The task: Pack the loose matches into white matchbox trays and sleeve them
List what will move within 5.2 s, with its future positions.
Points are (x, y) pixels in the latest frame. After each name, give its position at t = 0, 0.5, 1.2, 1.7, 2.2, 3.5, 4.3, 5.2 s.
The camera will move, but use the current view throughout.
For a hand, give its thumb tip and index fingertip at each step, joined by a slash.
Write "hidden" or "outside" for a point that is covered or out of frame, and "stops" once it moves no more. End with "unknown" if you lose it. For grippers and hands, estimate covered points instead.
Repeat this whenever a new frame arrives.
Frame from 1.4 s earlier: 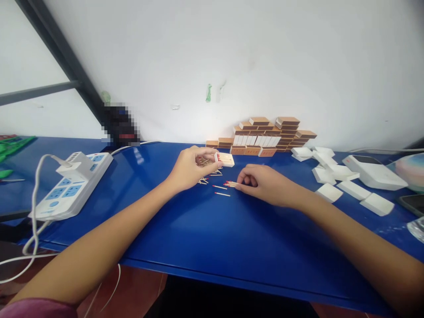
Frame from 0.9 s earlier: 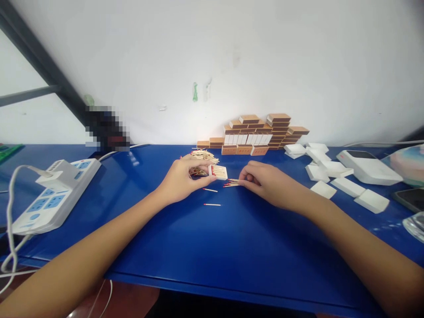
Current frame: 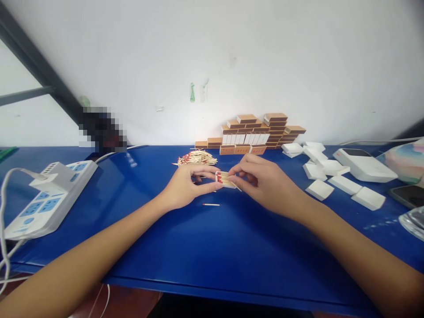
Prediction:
white matchbox tray: (225, 179) (224, 175) (226, 180) (218, 165) (217, 164) hidden hidden hidden
brown matchbox sleeve: (295, 129) (295, 129) (295, 129) (295, 128) hidden (223, 178) (200, 138) (202, 139)
white matchbox tray: (292, 148) (292, 148) (292, 148) (292, 148) (292, 148) (292, 148) (292, 148) (271, 149)
left hand: (223, 186)/(222, 173) (221, 182)/(219, 170) (223, 186)/(222, 172) (214, 171)/(212, 161) (214, 173)/(212, 159) (226, 196)/(221, 166) (199, 140)/(195, 138) (214, 173)/(214, 163)
right hand: (234, 177)/(231, 178) (235, 183)/(242, 188) (233, 180)/(235, 183) (296, 127)/(303, 134) unknown

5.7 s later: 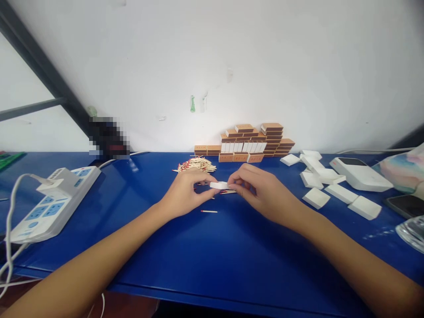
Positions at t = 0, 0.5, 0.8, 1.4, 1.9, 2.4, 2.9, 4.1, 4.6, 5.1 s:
white matchbox tray: (219, 185) (222, 184) (215, 181) (219, 188) (224, 192) (222, 186) (225, 193) (227, 204) (229, 206) (230, 206)
small bunch of red-tipped matches: (227, 193) (228, 191) (228, 190) (235, 185) (226, 192) (223, 186) (226, 193) (226, 204) (230, 207) (230, 208)
left hand: (219, 189)/(220, 188) (225, 196)/(225, 177) (219, 194)/(215, 178) (220, 199)/(217, 182) (227, 205)/(223, 185) (225, 197)/(220, 179) (229, 207)/(226, 186) (231, 221)/(228, 197) (229, 216)/(229, 200) (230, 215)/(233, 193)
right hand: (233, 185)/(230, 188) (233, 191)/(232, 194) (234, 189)/(236, 188) (242, 184)/(245, 188) (230, 192)/(230, 192) (235, 187)/(233, 189) (231, 194)/(230, 194) (229, 203)/(235, 209) (230, 205)/(230, 210) (233, 205)/(236, 211)

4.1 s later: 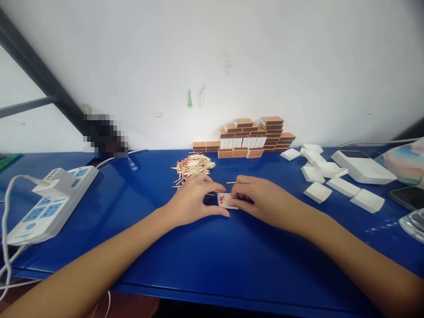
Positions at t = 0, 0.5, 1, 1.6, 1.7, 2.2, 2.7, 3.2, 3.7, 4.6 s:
red-tipped match: (209, 209) (209, 209) (209, 209) (209, 209) (209, 209) (209, 209) (209, 209) (211, 209) (212, 209) (200, 196)
red-tipped match: (231, 183) (231, 183) (231, 183) (231, 183) (231, 183) (233, 180) (235, 178) (238, 175) (229, 199) hidden
left hand: (232, 217)/(228, 193) (229, 213)/(229, 196) (230, 212)/(233, 189) (232, 216)/(231, 188) (229, 214)/(228, 187) (214, 197)/(209, 196) (217, 190)/(214, 192) (240, 197)/(235, 194) (215, 210)/(210, 204) (211, 201)/(208, 198)
right hand: (229, 200)/(236, 205) (230, 202)/(230, 207) (233, 202)/(236, 207) (238, 196)/(238, 201) (239, 189)/(237, 192) (231, 183)/(235, 186) (237, 184)/(229, 189) (241, 171)/(242, 175) (234, 197)/(235, 199) (233, 206)/(230, 199)

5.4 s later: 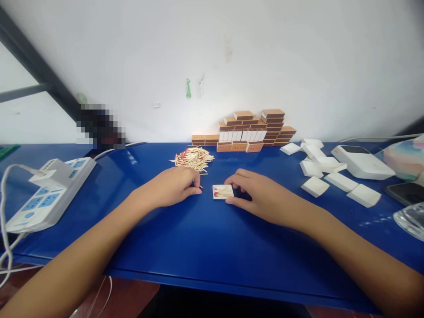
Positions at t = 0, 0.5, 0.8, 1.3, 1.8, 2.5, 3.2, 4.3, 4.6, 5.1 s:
white matchbox tray: (223, 192) (225, 191) (224, 190) (223, 189) (223, 189) (222, 190) (228, 192) (230, 201) stops
red-tipped match: (198, 186) (197, 182) (199, 185) (223, 178) (223, 179) hidden hidden hidden hidden hidden
left hand: (200, 191)/(196, 189) (193, 183)/(190, 178) (199, 185)/(198, 185) (225, 178)/(219, 174) (226, 179)/(214, 169) (222, 198)/(219, 188) (223, 199)/(221, 187) (227, 211)/(229, 197) stops
right hand: (230, 198)/(226, 191) (230, 198)/(228, 192) (230, 197)/(227, 190) (223, 179)/(222, 179) (224, 177)/(222, 182) (225, 189)/(223, 192) (229, 178)/(232, 186) (199, 158)/(199, 160) (190, 154)/(191, 153) (196, 154)/(199, 155)

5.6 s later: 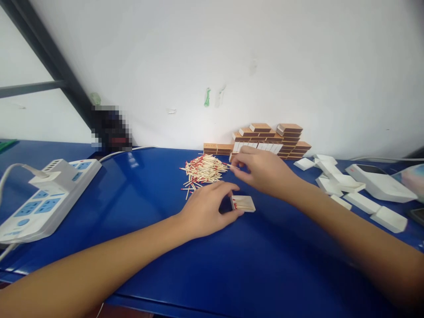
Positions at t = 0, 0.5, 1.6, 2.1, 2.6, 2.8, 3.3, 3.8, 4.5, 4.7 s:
white matchbox tray: (243, 204) (247, 206) (247, 207) (249, 207) (248, 210) (250, 211) (263, 240) stops
pinch of red-tipped matches: (230, 165) (247, 201) (245, 208) (247, 208) (247, 211) hidden hidden hidden hidden hidden
pinch of red-tipped matches: hidden hidden hidden hidden hidden hidden hidden (203, 192) (202, 180) (208, 190)
left hand: (241, 212)/(240, 192) (241, 215)/(242, 185) (243, 216)/(244, 189) (244, 217)/(245, 189) (246, 219)/(243, 203) (248, 223)/(245, 207) (261, 258)/(254, 231) (261, 258)/(253, 233) stops
right hand: (233, 168)/(235, 171) (256, 202)/(251, 205) (252, 208)/(247, 211) (252, 208)/(254, 212) (251, 203)/(251, 208) (253, 195)/(253, 198) (200, 197)/(207, 190) (206, 194)/(212, 194) (201, 183)/(202, 185) (206, 190)/(211, 191)

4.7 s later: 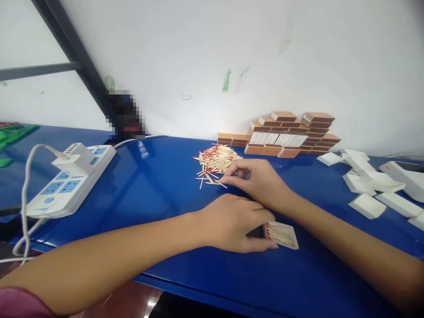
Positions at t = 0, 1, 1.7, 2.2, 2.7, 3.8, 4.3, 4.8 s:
white matchbox tray: (282, 235) (280, 235) (272, 215) (260, 197) (261, 199) (266, 202) stops
pinch of red-tipped matches: (223, 179) (208, 178) (254, 172) (263, 192) (263, 195) (284, 181) (264, 197) (263, 199)
left hand: (279, 250)/(269, 227) (275, 246)/(274, 225) (268, 226)/(263, 210) (261, 206)/(252, 195) (265, 203)/(254, 195) (260, 197)/(262, 197) (264, 210)/(261, 196) (263, 209)/(262, 197)
right hand: (221, 180)/(226, 181) (210, 179)/(220, 184) (258, 177)/(268, 181) (273, 191)/(277, 195) (272, 193)/(277, 198) (295, 183)/(300, 190) (271, 199)/(276, 201) (268, 200)/(266, 200)

